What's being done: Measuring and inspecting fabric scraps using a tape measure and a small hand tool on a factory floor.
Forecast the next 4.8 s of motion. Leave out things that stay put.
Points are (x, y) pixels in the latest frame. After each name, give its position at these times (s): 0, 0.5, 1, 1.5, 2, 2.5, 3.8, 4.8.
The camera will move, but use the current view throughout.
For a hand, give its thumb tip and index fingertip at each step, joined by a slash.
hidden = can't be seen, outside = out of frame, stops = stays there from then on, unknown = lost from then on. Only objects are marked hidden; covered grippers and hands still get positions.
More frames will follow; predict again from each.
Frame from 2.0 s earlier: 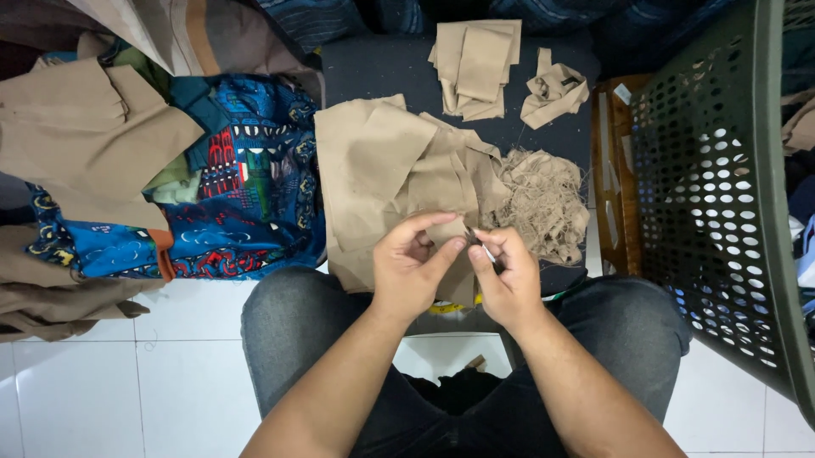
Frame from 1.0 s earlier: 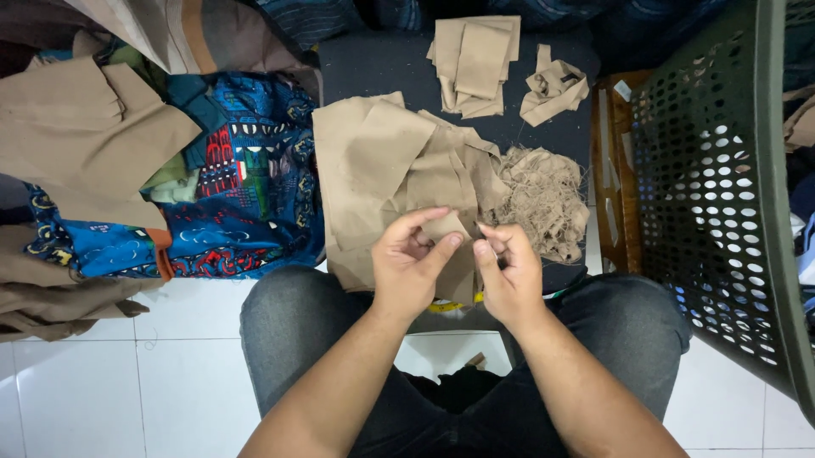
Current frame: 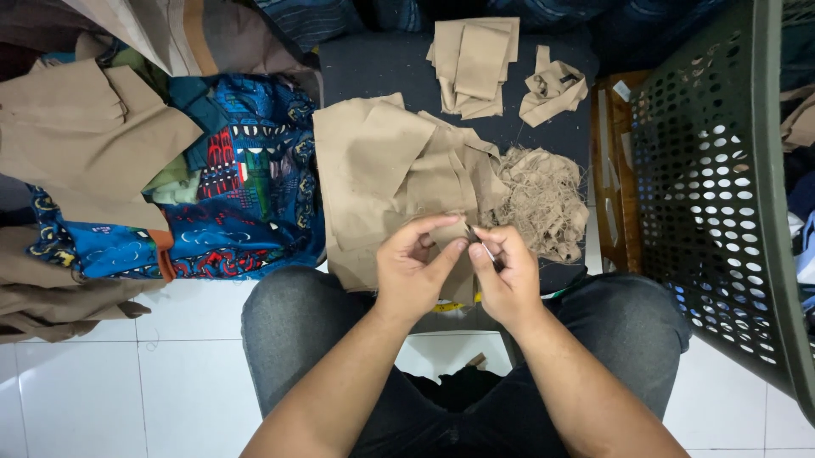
beige fabric strip: (450, 234) (450, 236) (451, 233) (457, 250) (456, 252) (456, 252) (448, 240) (447, 240)

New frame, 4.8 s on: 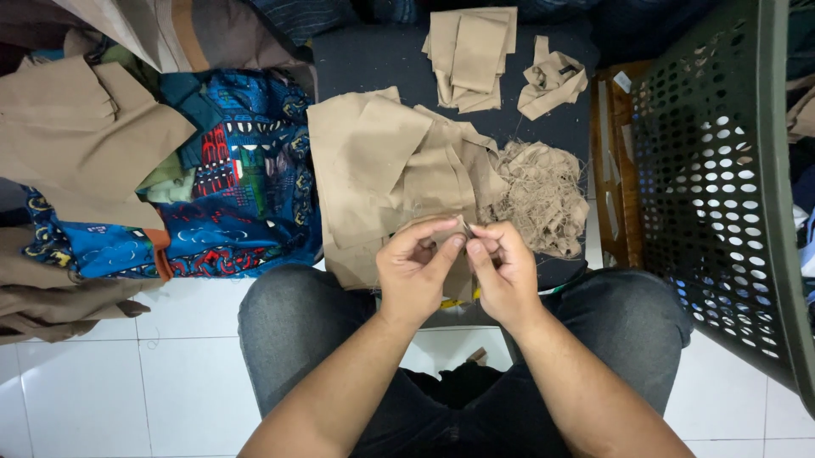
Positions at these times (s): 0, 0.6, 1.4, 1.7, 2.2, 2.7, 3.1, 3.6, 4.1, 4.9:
small metal thread snips: (480, 242) (482, 241) (480, 239) (480, 239) (492, 237) (500, 234) (502, 233) (485, 226) (474, 239) (473, 242)
left hand: (465, 240)/(456, 222) (465, 240)/(454, 223) (468, 244)/(461, 226) (468, 244)/(460, 225) (473, 244)/(460, 218) (462, 236)/(437, 181) (463, 237)/(457, 223) (442, 224)/(442, 218) (441, 226)/(435, 224) (450, 234)/(435, 209)
right hand: (472, 242)/(468, 231) (475, 240)/(471, 230) (476, 239)/(472, 230) (475, 240)/(471, 231) (488, 231)/(481, 220) (481, 231)/(477, 219) (472, 234)/(473, 232) (484, 229)/(466, 225) (469, 242)/(456, 235) (467, 243)/(457, 238)

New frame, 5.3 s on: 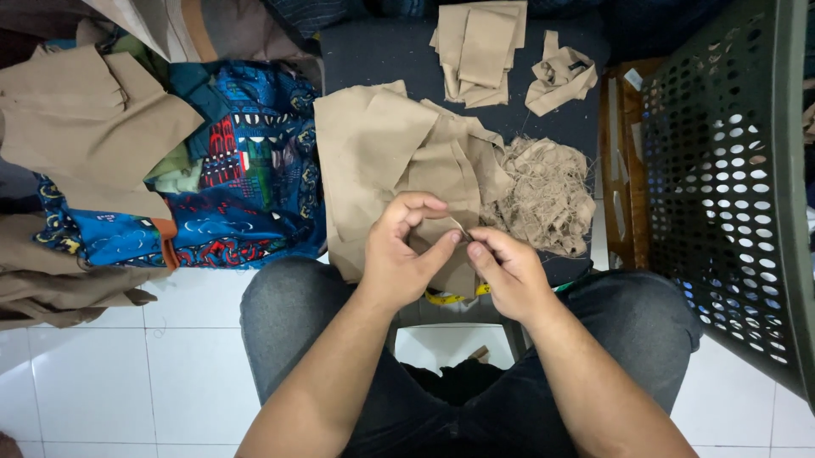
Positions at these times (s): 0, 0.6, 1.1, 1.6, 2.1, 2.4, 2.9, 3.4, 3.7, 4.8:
left hand: (458, 235)/(443, 210) (458, 235)/(442, 210) (454, 233)/(441, 210) (458, 233)/(441, 203) (455, 229)/(436, 195) (456, 229)/(436, 193) (457, 230)/(437, 194) (460, 230)/(438, 192) (459, 232)/(438, 194) (457, 231)/(441, 199)

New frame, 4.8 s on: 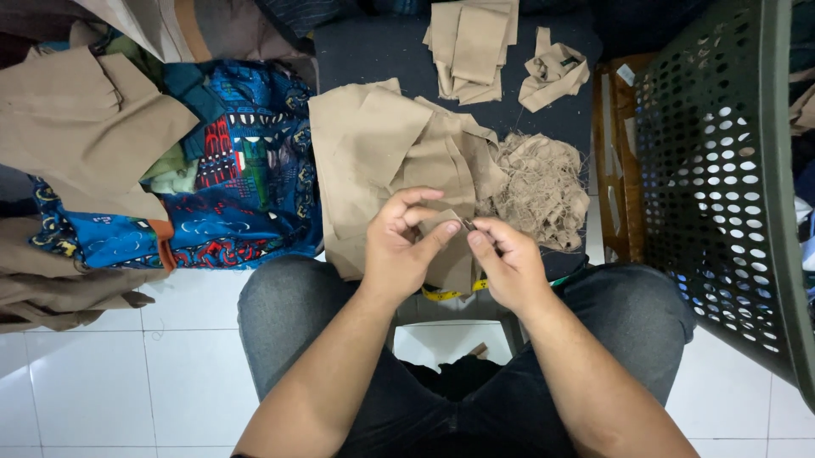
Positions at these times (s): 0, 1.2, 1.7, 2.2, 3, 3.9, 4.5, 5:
beige fabric strip: (439, 220) (437, 225) (438, 226) (439, 224) (440, 227) (452, 241) stops
left hand: (454, 227)/(438, 196) (459, 226)/(451, 215) (458, 226)/(450, 215) (456, 226)/(445, 204) (458, 230)/(447, 207) (460, 225)/(459, 219) stops

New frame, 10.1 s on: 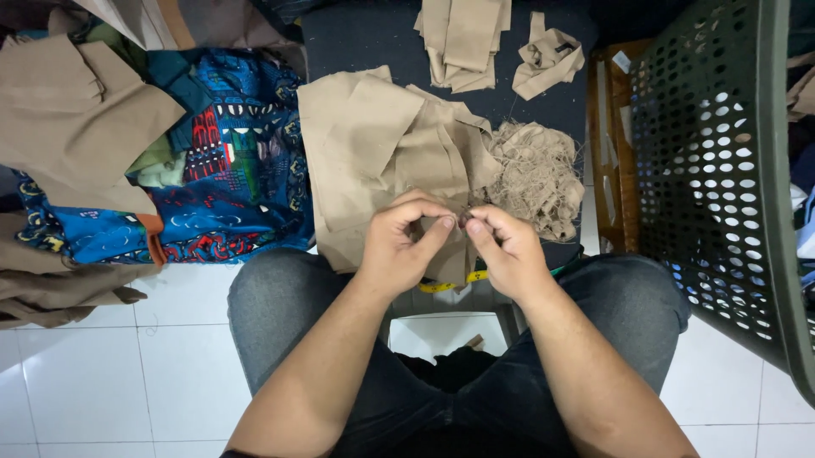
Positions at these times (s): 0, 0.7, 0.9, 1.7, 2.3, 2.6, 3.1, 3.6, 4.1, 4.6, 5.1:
beige fabric strip: (452, 238) (452, 223) (453, 222) (448, 222) (451, 232) (452, 233) (451, 236) (451, 238) stops
left hand: (450, 221)/(455, 223) (447, 216)/(445, 189) (446, 215)/(439, 181) (454, 221)/(452, 196) (451, 215)/(452, 210) (451, 219)/(454, 213) stops
right hand: (469, 222)/(461, 223) (484, 207)/(466, 210) (482, 209)/(465, 211) (461, 229)/(464, 219) (457, 227)/(458, 223) (459, 227)/(460, 224) (458, 229)/(460, 226) (457, 231)/(462, 226) (466, 226)/(463, 220) (474, 219)/(461, 212) (474, 218)/(469, 200)

